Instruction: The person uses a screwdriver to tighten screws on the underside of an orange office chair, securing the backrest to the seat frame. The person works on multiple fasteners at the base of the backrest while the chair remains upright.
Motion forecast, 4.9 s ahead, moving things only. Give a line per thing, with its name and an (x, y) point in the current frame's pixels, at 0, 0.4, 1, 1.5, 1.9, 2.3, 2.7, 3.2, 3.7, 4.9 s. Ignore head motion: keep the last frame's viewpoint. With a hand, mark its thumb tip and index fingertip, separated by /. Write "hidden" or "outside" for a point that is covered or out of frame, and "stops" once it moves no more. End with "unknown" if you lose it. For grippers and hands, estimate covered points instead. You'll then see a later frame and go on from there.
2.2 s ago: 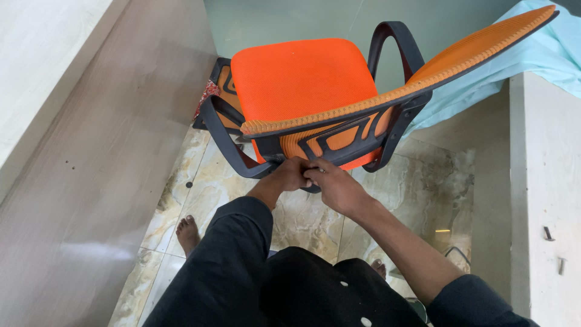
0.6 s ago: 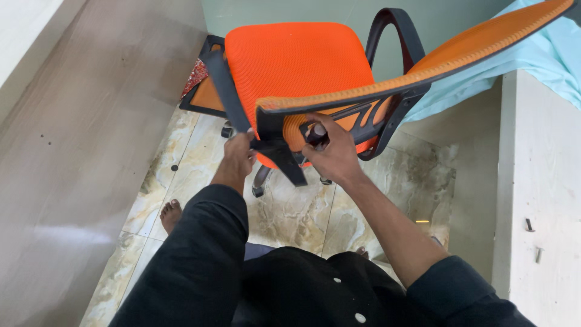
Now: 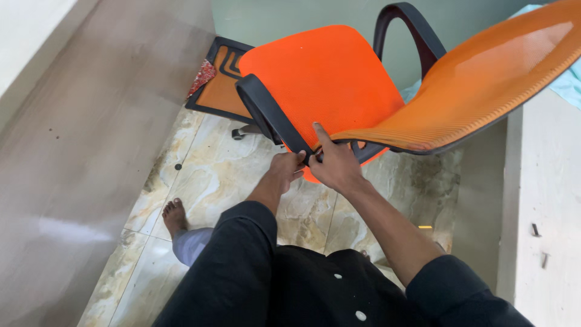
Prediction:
orange office chair: (368, 109) (365, 105) (366, 101) (364, 101) (363, 94) (356, 88) (350, 89) (354, 88) (355, 79) (344, 92)
black plastic armrest: (275, 118) (261, 127) (261, 130) (257, 137) (264, 110) (264, 93) (269, 89) (275, 88) (274, 88) (254, 96)
screwdriver with black and red handle: (359, 152) (382, 164) (393, 150) (391, 149) (403, 134) (347, 122) (348, 203) (346, 208) (329, 198) (332, 168)
left hand: (304, 150)/(301, 153) (286, 146)/(275, 144) (284, 136)/(277, 142) (289, 148)/(265, 152) (299, 128)/(283, 132) (299, 114)/(273, 115) (300, 112)/(276, 112) (280, 97)/(272, 92) (280, 111)/(275, 117) (289, 152)/(285, 149)
right hand: (314, 158)/(317, 121) (331, 151)/(317, 127) (329, 131)/(332, 117) (324, 133)/(326, 121) (336, 127)/(324, 108) (331, 126)/(334, 116) (322, 174)/(338, 164) (317, 174)/(324, 177) (304, 159)/(312, 166) (382, 161)/(358, 167)

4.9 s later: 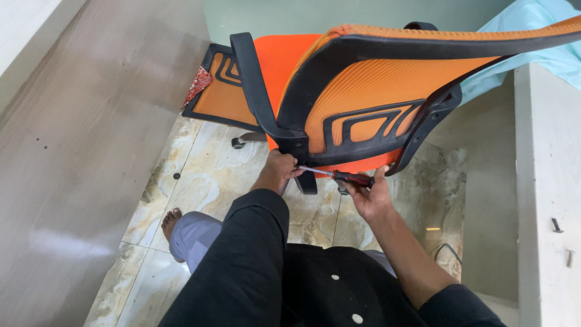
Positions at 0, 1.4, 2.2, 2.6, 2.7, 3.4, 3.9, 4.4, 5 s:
black plastic armrest: (261, 104) (252, 104) (255, 106) (252, 101) (252, 102) (253, 97) stops
screwdriver with black and red handle: (340, 175) (316, 199) (315, 197) (317, 196) (316, 197) (313, 191) (310, 196) (312, 194) (308, 191)
left hand: (295, 160)/(292, 156) (286, 163)/(282, 156) (289, 162)/(285, 157) (289, 162)/(285, 156) (289, 162)/(285, 157) (286, 160)/(281, 153) (284, 162)/(284, 155) stops
right hand: (389, 167)/(365, 174) (315, 218)/(314, 206) (316, 206)/(312, 204) (318, 204)/(311, 201) (316, 206)/(310, 203) (313, 205)/(322, 189) (309, 195)/(303, 192) (307, 201)/(311, 204) (303, 199)/(304, 200)

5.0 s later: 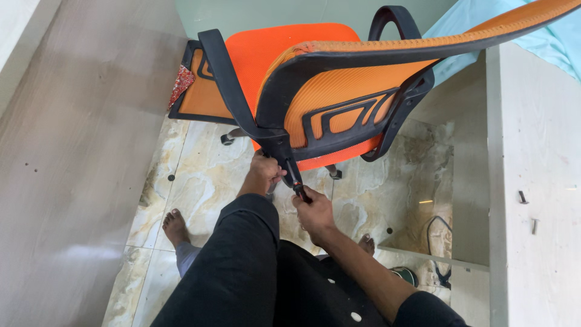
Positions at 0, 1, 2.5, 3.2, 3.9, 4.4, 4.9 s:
left hand: (274, 163)/(272, 150) (278, 164)/(274, 155) (282, 161)/(276, 158) (283, 159)/(276, 157) (283, 160)/(277, 158) (282, 159)/(275, 157) (287, 154)/(279, 156)
right hand: (295, 197)/(296, 197) (306, 204)/(311, 193) (309, 205)/(311, 186) (308, 201)/(304, 195) (316, 205)/(317, 185) (309, 205)/(305, 190) (299, 203)/(298, 199)

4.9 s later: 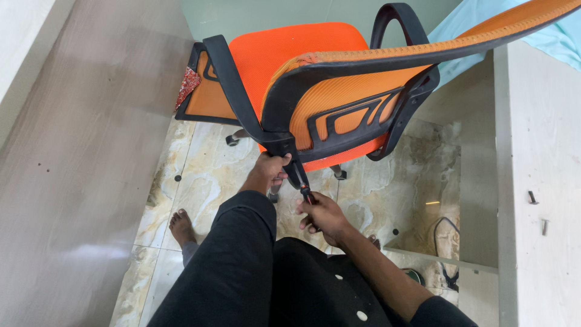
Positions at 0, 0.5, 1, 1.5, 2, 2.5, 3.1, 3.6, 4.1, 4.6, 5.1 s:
screwdriver with black and red handle: (306, 193) (306, 190) (317, 190) (308, 184) (301, 178) (298, 180) (314, 189) (324, 195) (318, 195) stops
left hand: (290, 155)/(282, 157) (289, 155)/(279, 155) (286, 138)/(278, 153) (280, 137)/(278, 151) (280, 135)/(274, 150) (280, 135)/(279, 151) (280, 135)/(280, 151) (292, 160)/(278, 155) stops
right hand: (301, 204)/(301, 200) (304, 204)/(310, 182) (316, 204)/(315, 185) (307, 200)/(307, 175) (302, 186)/(299, 171) (293, 181)/(288, 174) (315, 201)/(316, 180) (321, 212)/(323, 191) (317, 212)/(320, 191) stops

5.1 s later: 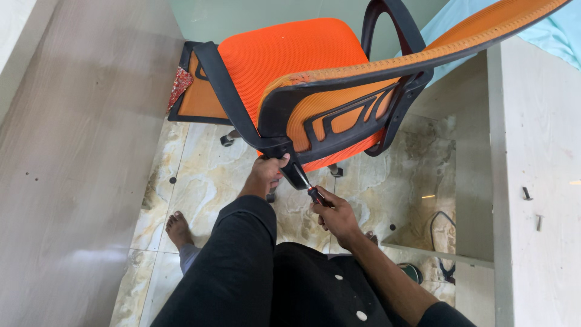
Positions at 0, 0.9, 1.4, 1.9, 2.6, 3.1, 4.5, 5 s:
screwdriver with black and red handle: (313, 193) (306, 193) (304, 190) (302, 192) (306, 194) (302, 192) (299, 195) (303, 191)
right hand: (312, 209)/(315, 188) (304, 195)/(302, 199) (301, 199)/(299, 199) (298, 207)/(299, 199) (304, 200)/(301, 195) (299, 197)/(297, 198) (297, 205)/(295, 202) (303, 210)/(306, 192)

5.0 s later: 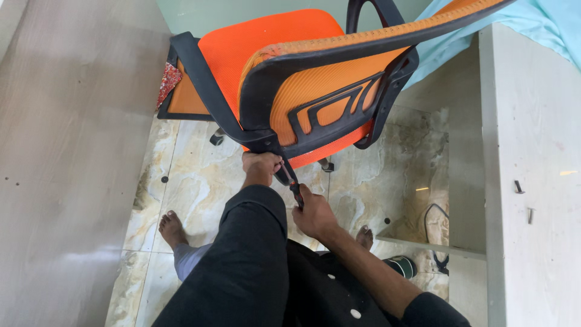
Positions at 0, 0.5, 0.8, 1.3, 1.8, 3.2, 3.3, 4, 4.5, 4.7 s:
right hand: (295, 207)/(298, 189) (299, 194)/(293, 190) (295, 194)/(293, 188) (302, 197)/(299, 188) (290, 202)/(289, 195) (290, 200)/(297, 185) (290, 200)/(297, 185) (291, 194)/(298, 182) (298, 196)/(292, 187) (291, 199)/(294, 185)

